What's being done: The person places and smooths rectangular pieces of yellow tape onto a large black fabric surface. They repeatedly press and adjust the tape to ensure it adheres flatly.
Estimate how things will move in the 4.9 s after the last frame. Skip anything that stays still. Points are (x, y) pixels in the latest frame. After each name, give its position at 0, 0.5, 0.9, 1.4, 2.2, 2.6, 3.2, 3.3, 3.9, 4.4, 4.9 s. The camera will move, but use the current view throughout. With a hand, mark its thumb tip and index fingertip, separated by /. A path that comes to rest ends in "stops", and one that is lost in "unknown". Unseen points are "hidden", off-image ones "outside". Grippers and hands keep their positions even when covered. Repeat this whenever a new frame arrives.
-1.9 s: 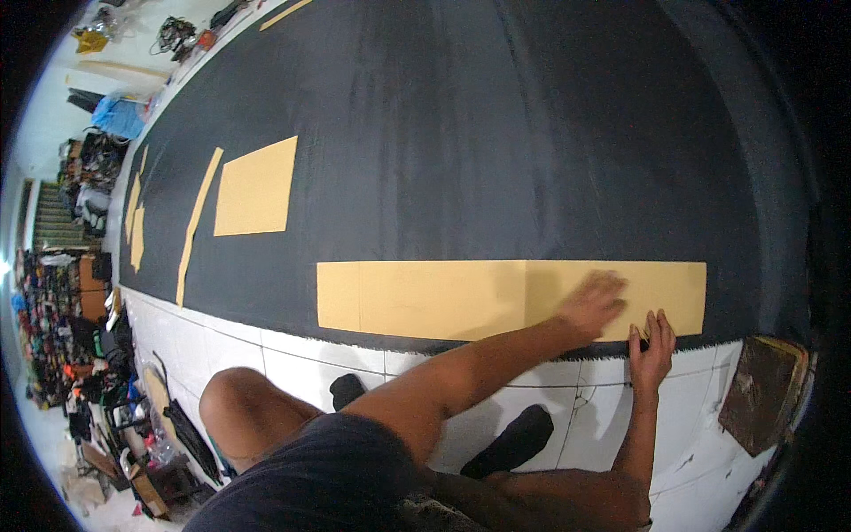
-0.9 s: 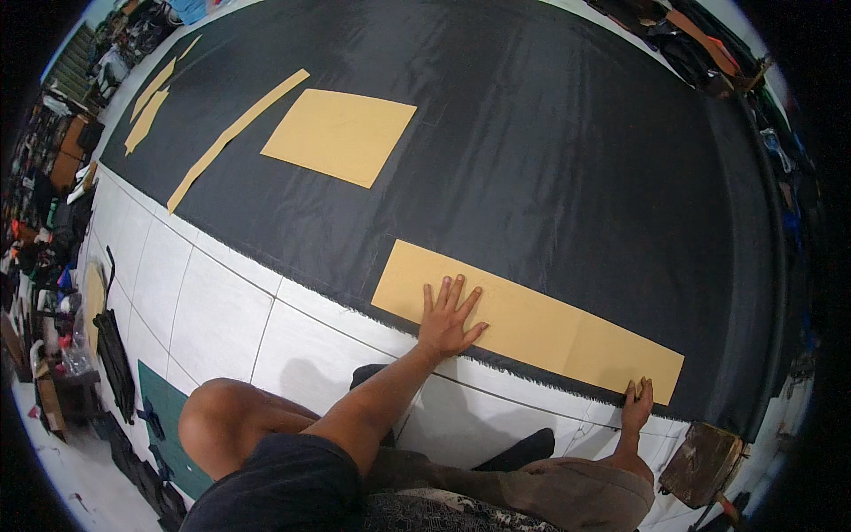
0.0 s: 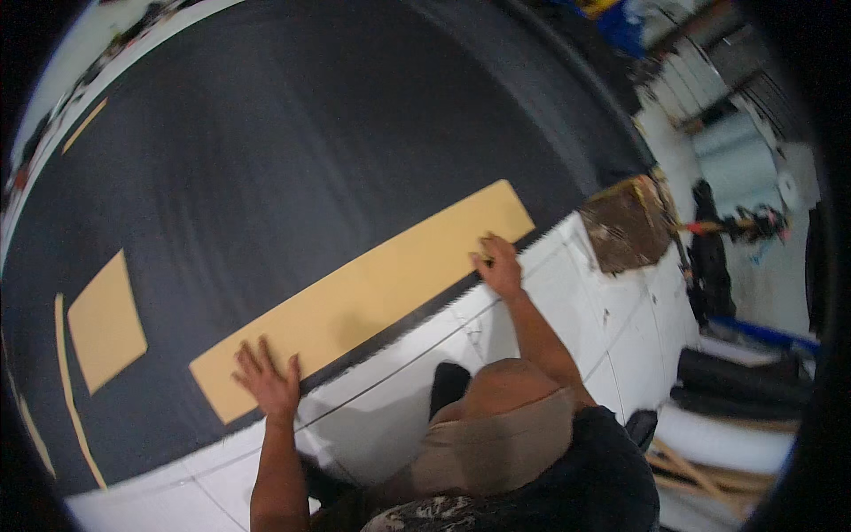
long yellow paper template: (366, 293) (384, 281) (391, 279) (400, 274) (407, 248) stops
thin yellow marking pen: hidden (469, 261) (468, 264) (466, 265) (513, 228) (535, 211) (485, 192) (482, 195) (501, 185) (513, 181) (526, 215)
left hand: (293, 359)/(260, 339) (276, 362)/(245, 342) (270, 362)/(240, 343) (274, 345)/(244, 328) (492, 255)/(485, 238) (487, 254)/(488, 236) (484, 250)/(486, 228) (486, 251)/(486, 230) (485, 253)/(487, 226) (485, 252)/(488, 226) (484, 252)/(497, 227)
right hand: (475, 257)/(484, 239) (463, 260)/(473, 241) (464, 261)/(473, 244) (460, 259)/(471, 241) (468, 279)/(477, 256) (543, 204)/(530, 206) (478, 194)/(474, 195) (473, 198)/(469, 198) (493, 187)/(490, 187) (508, 181)/(506, 181) (524, 215)/(521, 214)

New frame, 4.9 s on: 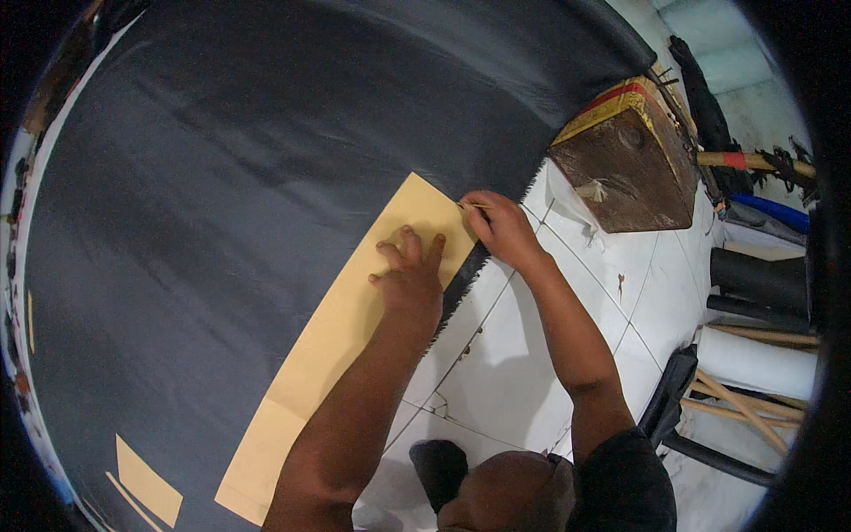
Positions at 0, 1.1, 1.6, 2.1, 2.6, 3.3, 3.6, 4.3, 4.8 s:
long yellow paper template: (303, 376) (303, 376) (303, 376) (332, 361) (274, 334) (258, 325) (260, 324) (249, 339) (226, 387)
thin yellow marking pen: (475, 205) (488, 237) (478, 256) (401, 265) (322, 275) (340, 218) (342, 216) (348, 212) (352, 208)
left hand: (429, 284)/(437, 236) (425, 289)/(441, 237) (423, 288)/(440, 237) (369, 374)/(344, 342) (278, 378)/(237, 362) (268, 358)/(230, 342) (266, 359)/(229, 343) (263, 365)/(226, 352) (252, 419)/(223, 413)
right hand: (471, 209)/(468, 204) (487, 244)/(486, 233) (476, 258)/(475, 251) (436, 324)/(436, 315) (330, 310)/(321, 281) (334, 255)/(336, 220) (334, 256)/(335, 222) (337, 252)/(338, 221) (348, 240)/(348, 211)

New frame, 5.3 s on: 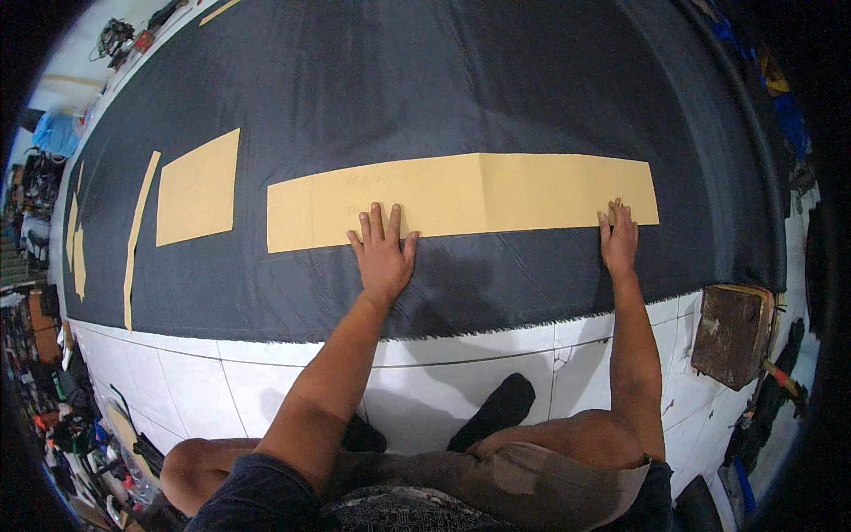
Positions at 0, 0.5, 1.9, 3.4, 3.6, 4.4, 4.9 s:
long yellow paper template: (459, 194) (460, 196) (496, 194) (473, 198) (503, 190) (530, 191) (533, 187)
thin yellow marking pen: (618, 203) (619, 202) (612, 203) hidden hidden (598, 198) (597, 197)
left hand: (413, 235)/(393, 207) (414, 237)/(390, 211) (389, 232)/(364, 195) (478, 230)/(483, 199) (477, 244)/(481, 199) (440, 239)/(457, 183) (441, 236)/(461, 180)
right hand: (600, 216)/(610, 203) (601, 215)/(611, 203) (594, 216)/(606, 203) (587, 227)/(606, 207) (591, 227)/(611, 207) (578, 221)/(597, 199) (576, 219)/(594, 197)

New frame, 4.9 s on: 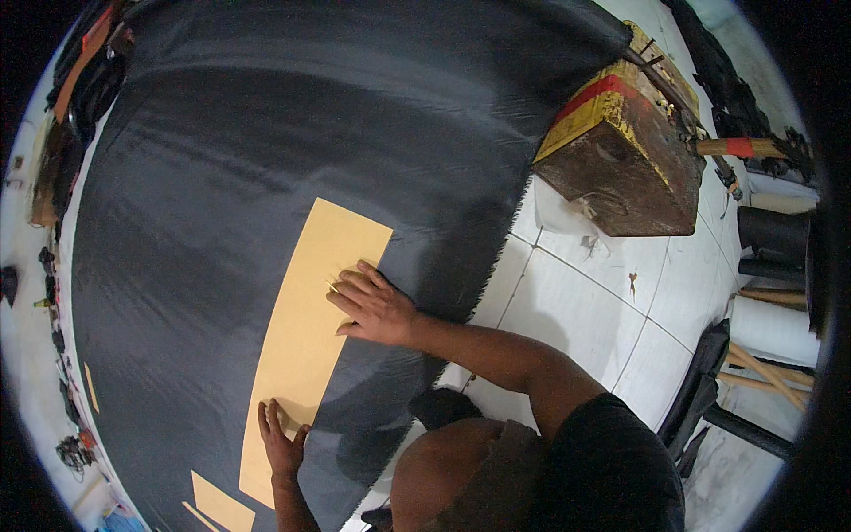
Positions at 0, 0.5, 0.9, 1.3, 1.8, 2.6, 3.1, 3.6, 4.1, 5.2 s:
long yellow paper template: (290, 370) (293, 372) (284, 386) (286, 400) (282, 416) (282, 413) (293, 384) stops
thin yellow marking pen: (334, 287) (337, 283) (345, 283) (349, 272) (351, 266) (349, 268) (342, 281) (376, 257) (415, 230) (366, 210)
left hand: (309, 431)/(271, 400) (310, 428)/(274, 397) (312, 426)/(275, 398) (316, 422)/(278, 394) (319, 418)/(282, 391) (318, 418)/(281, 390) (320, 335)/(296, 310) (377, 263)/(370, 247) (391, 251)/(358, 223) (391, 246)/(350, 212)
right hand: (341, 332)/(331, 293) (344, 330)/(336, 290) (347, 323)/(339, 288) (355, 311)/(344, 280) (358, 304)/(346, 274) (357, 306)/(347, 276) (349, 323)/(341, 287) (353, 329)/(339, 289) (411, 234)/(407, 224) (367, 215)/(359, 206)

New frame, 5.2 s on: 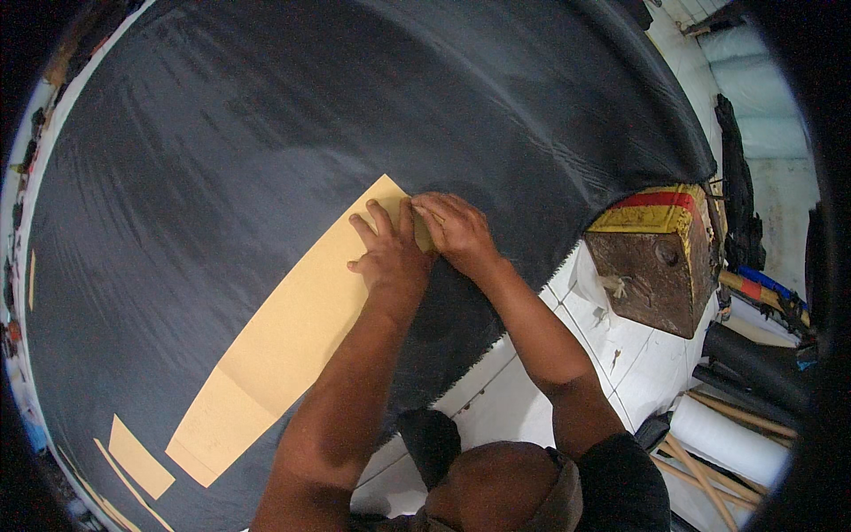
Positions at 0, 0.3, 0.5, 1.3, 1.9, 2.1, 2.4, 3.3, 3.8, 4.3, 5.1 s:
thin yellow marking pen: (425, 207) (453, 237) (427, 203) (399, 169) (378, 183) (322, 238) (345, 234) (422, 222) (427, 216) (431, 200) (330, 235)
left hand: (433, 254)/(403, 202) (433, 255)/(394, 202) (438, 254)/(402, 201) (438, 255)/(400, 204) (434, 250)/(405, 209) (433, 244)/(401, 207) (439, 253)/(405, 212) (379, 304)/(346, 273) (289, 374)/(254, 353) (291, 381)/(258, 344) (296, 385)/(267, 338)
right hand: (425, 213)/(420, 201) (449, 241)/(445, 231) (432, 207)/(424, 197) (396, 170)/(396, 163) (373, 192)/(372, 187) (321, 251)/(320, 246) (372, 190)/(363, 189) (422, 230)/(407, 205) (426, 225)/(412, 199) (427, 215)/(417, 189) (316, 240)/(325, 230)

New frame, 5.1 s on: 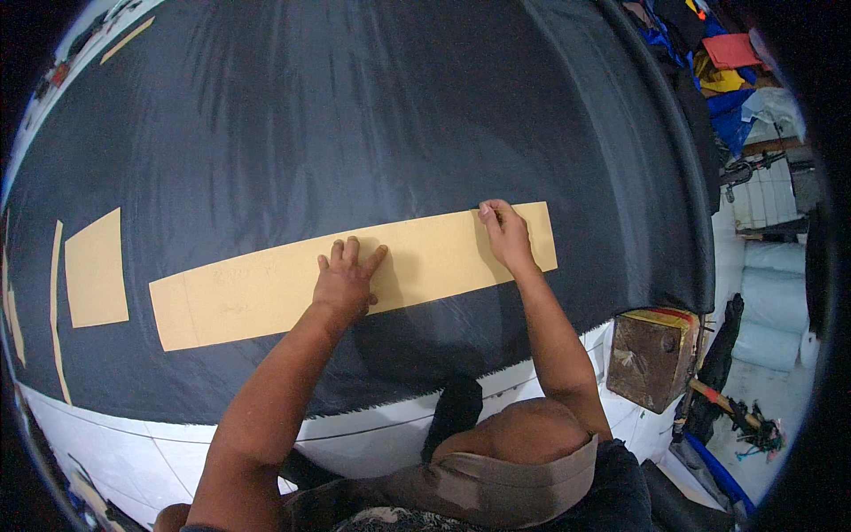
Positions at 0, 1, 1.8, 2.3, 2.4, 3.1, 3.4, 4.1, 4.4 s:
thin yellow marking pen: (491, 211) (377, 234) hidden hidden hidden (424, 273) (403, 264) (351, 242) (359, 236)
left hand: (371, 303)/(382, 248) (383, 300)/(389, 250) (375, 301)/(378, 258) (388, 298)/(390, 254) (379, 298)/(374, 251) (231, 317)/(201, 291) (236, 326)/(208, 291) (234, 333)/(205, 284) (235, 330)/(209, 283)
right hand: (484, 207)/(484, 206) (374, 232)/(374, 227) (343, 228)/(339, 223) (412, 288)/(415, 258) (408, 287)/(409, 254) (418, 284)/(418, 254) (422, 268)/(425, 249) (339, 240)/(344, 235) (345, 238)/(352, 233)

